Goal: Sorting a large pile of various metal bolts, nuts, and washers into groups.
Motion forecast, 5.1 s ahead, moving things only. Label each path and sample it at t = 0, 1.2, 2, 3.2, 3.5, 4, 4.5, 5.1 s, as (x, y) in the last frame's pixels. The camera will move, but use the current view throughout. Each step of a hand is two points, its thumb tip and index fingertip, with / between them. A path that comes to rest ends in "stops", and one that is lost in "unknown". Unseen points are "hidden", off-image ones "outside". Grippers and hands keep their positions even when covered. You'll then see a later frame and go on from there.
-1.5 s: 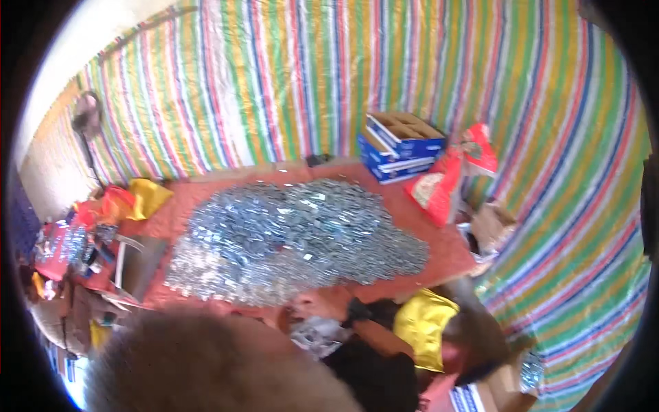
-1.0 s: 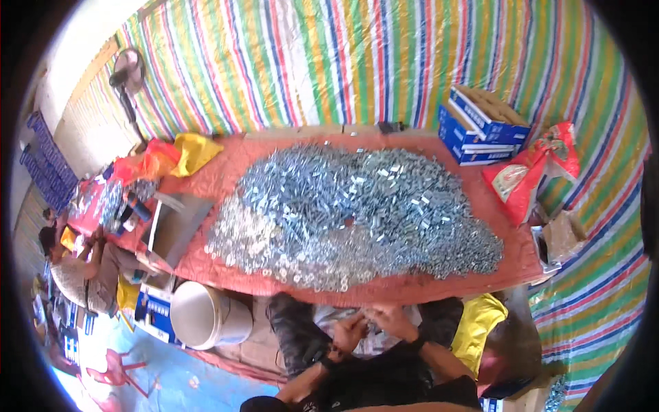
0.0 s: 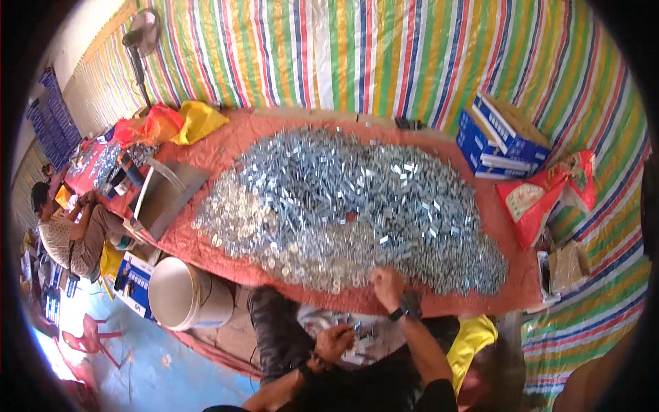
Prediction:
steel anchor bolt with sleeve: (353, 329) (354, 321) (355, 312) (358, 312) (356, 312) (352, 312) (349, 318) (354, 313)
flat metal washer: hidden (382, 289) (362, 307) (362, 309) (359, 309) (356, 310) (351, 315) hidden
small spring washer: hidden hidden hidden hidden hidden hidden (397, 281) (369, 304)
left hand: (353, 334)/(353, 331) (350, 326)/(350, 324) (353, 319)/(353, 315) (357, 319)/(359, 314) (355, 316)/(357, 312) (352, 317)/(355, 313) (348, 322)/(349, 319) (352, 318)/(354, 312)
right hand: (372, 275)/(374, 275) (382, 287)/(383, 287) (369, 304)/(369, 305) (412, 291)/(409, 292) (399, 292)/(399, 290) (400, 290)/(401, 288) (397, 286)/(401, 281) (377, 300)/(376, 306)

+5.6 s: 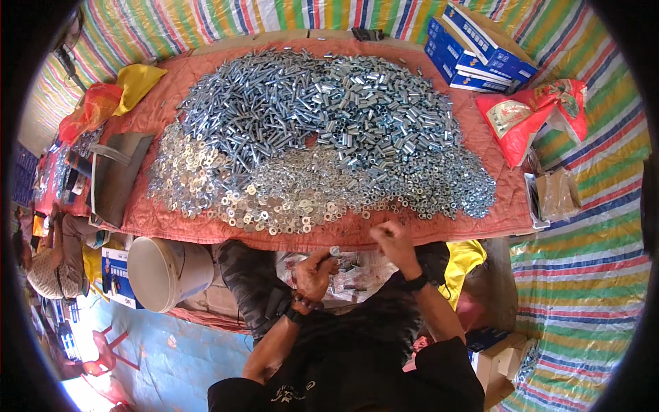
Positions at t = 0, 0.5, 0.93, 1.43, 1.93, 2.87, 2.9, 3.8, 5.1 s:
steel hex nut: hidden (402, 206) (365, 233) (352, 242) (340, 251) (332, 243) (332, 243) (330, 244) hidden
left hand: (332, 260)/(333, 254) (332, 262)/(333, 255) (337, 258)/(338, 251) (336, 268)/(340, 261) (335, 262)/(336, 257) (329, 255)/(330, 251) (328, 255)/(330, 251) (327, 254)/(330, 249) (280, 146)/(278, 147)
right hand: (374, 233)/(375, 233) (406, 205)/(409, 206) (368, 239)/(368, 237) (345, 262)/(347, 255) (356, 255)/(350, 242) (360, 263)/(353, 238) (362, 263)/(353, 239) (354, 262)/(347, 238) (352, 195)/(357, 184)

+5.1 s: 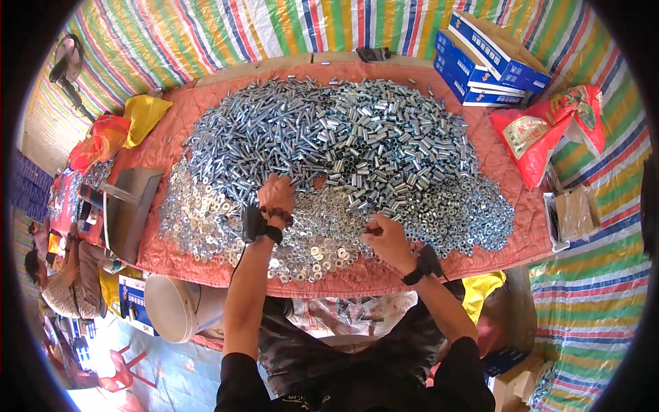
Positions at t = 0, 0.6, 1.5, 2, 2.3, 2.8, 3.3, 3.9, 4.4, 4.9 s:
steel anchor bolt: hidden hidden (339, 288) (328, 303) (344, 303) (349, 306) (354, 303) (353, 298) stops
short metal sleeve: (369, 230) (369, 241) (349, 295) (337, 307) (355, 304) (357, 306) hidden hidden hidden hidden
left hand: (288, 185)/(287, 186) (310, 234)/(314, 224) (326, 298)/(330, 282) (325, 315)/(328, 299) (336, 313)/(338, 302) (343, 311)/(348, 300) (356, 310)/(358, 301) (351, 305)/(351, 300) stops
right hand: (365, 235)/(370, 223) (376, 246)/(371, 228) (351, 297)/(347, 291) (341, 309)/(338, 303) (353, 310)/(352, 301) (354, 311)/(355, 302) (358, 305)/(360, 300) (380, 257)/(385, 254) (414, 245)/(416, 244) (408, 250)/(410, 248)

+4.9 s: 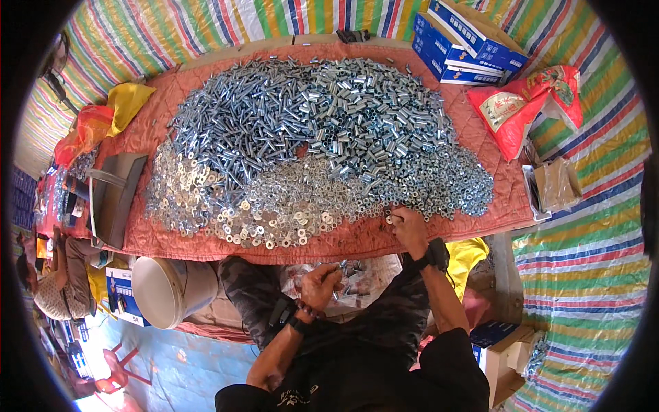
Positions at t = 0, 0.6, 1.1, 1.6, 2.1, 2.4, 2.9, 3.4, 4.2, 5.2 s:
flat metal washer: (392, 218) (346, 253) (343, 259) (347, 263) (340, 259) hidden hidden hidden hidden hidden
steel hex nut: hidden hidden hidden hidden (376, 226) (346, 257) (343, 265) (337, 257) (345, 272) (336, 269)
right hand: (390, 219)/(392, 217) (353, 249)/(349, 249) (348, 254)/(344, 253) (394, 204)/(399, 208) (379, 226)/(383, 226) (350, 263)/(352, 257) (347, 266)/(349, 261) (356, 274)/(351, 262) (350, 275)/(345, 268) (344, 274)/(340, 267)

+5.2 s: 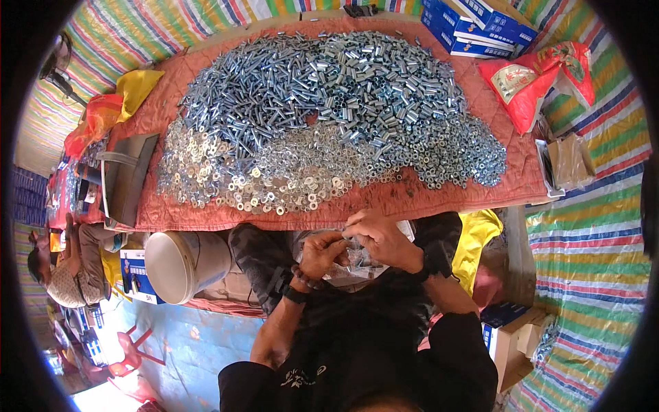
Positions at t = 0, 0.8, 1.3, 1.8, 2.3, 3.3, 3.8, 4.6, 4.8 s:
steel hex nut: hidden hidden (378, 165) (361, 200) (349, 233) (351, 238) (352, 234) (354, 238) hidden
left hand: (344, 241)/(349, 237) (347, 241)/(349, 239) (347, 243)/(350, 240) (343, 234)/(347, 234) (346, 244)/(349, 245) (344, 249)/(348, 245) (342, 243)/(342, 235) (340, 244)/(340, 237) (343, 261)/(345, 256)
right hand: (355, 238)/(350, 231) (382, 196)/(383, 189) (379, 167)/(386, 171) (365, 205)/(368, 202) (354, 240)/(353, 232) (356, 243)/(351, 232) (368, 227)/(366, 222) (357, 245)/(359, 244) (369, 217)/(375, 222)

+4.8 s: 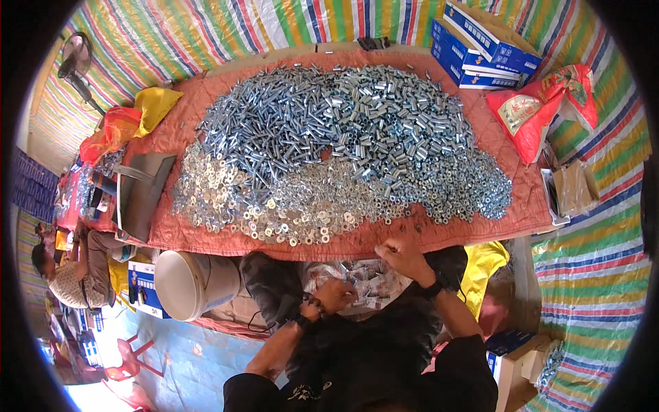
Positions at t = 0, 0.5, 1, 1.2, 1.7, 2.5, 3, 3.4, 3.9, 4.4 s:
steel anchor bolt: hidden hidden hidden (320, 188) (347, 228) (342, 253) (351, 263) (356, 264) (344, 260) (343, 256)
short metal sleeve: hidden (362, 176) (359, 186) (367, 199) (368, 228) (360, 253) (360, 262) hidden hidden hidden
left hand: (352, 292)/(353, 287) (299, 166)/(297, 165) (302, 162)/(303, 157) (323, 191)/(321, 186) (344, 232)/(345, 226) (342, 256)/(344, 247) (349, 273)/(350, 258) (352, 269)/(351, 262) (341, 264)/(343, 264) (339, 262)/(342, 262)
right hand: (378, 251)/(384, 256) (370, 183)/(368, 177) (361, 193)/(363, 186) (369, 199)/(365, 191) (373, 231)/(367, 217) (359, 259)/(356, 249) (356, 265)/(355, 257) (362, 254)/(363, 252) (376, 202)/(378, 202) (365, 220)/(366, 217)

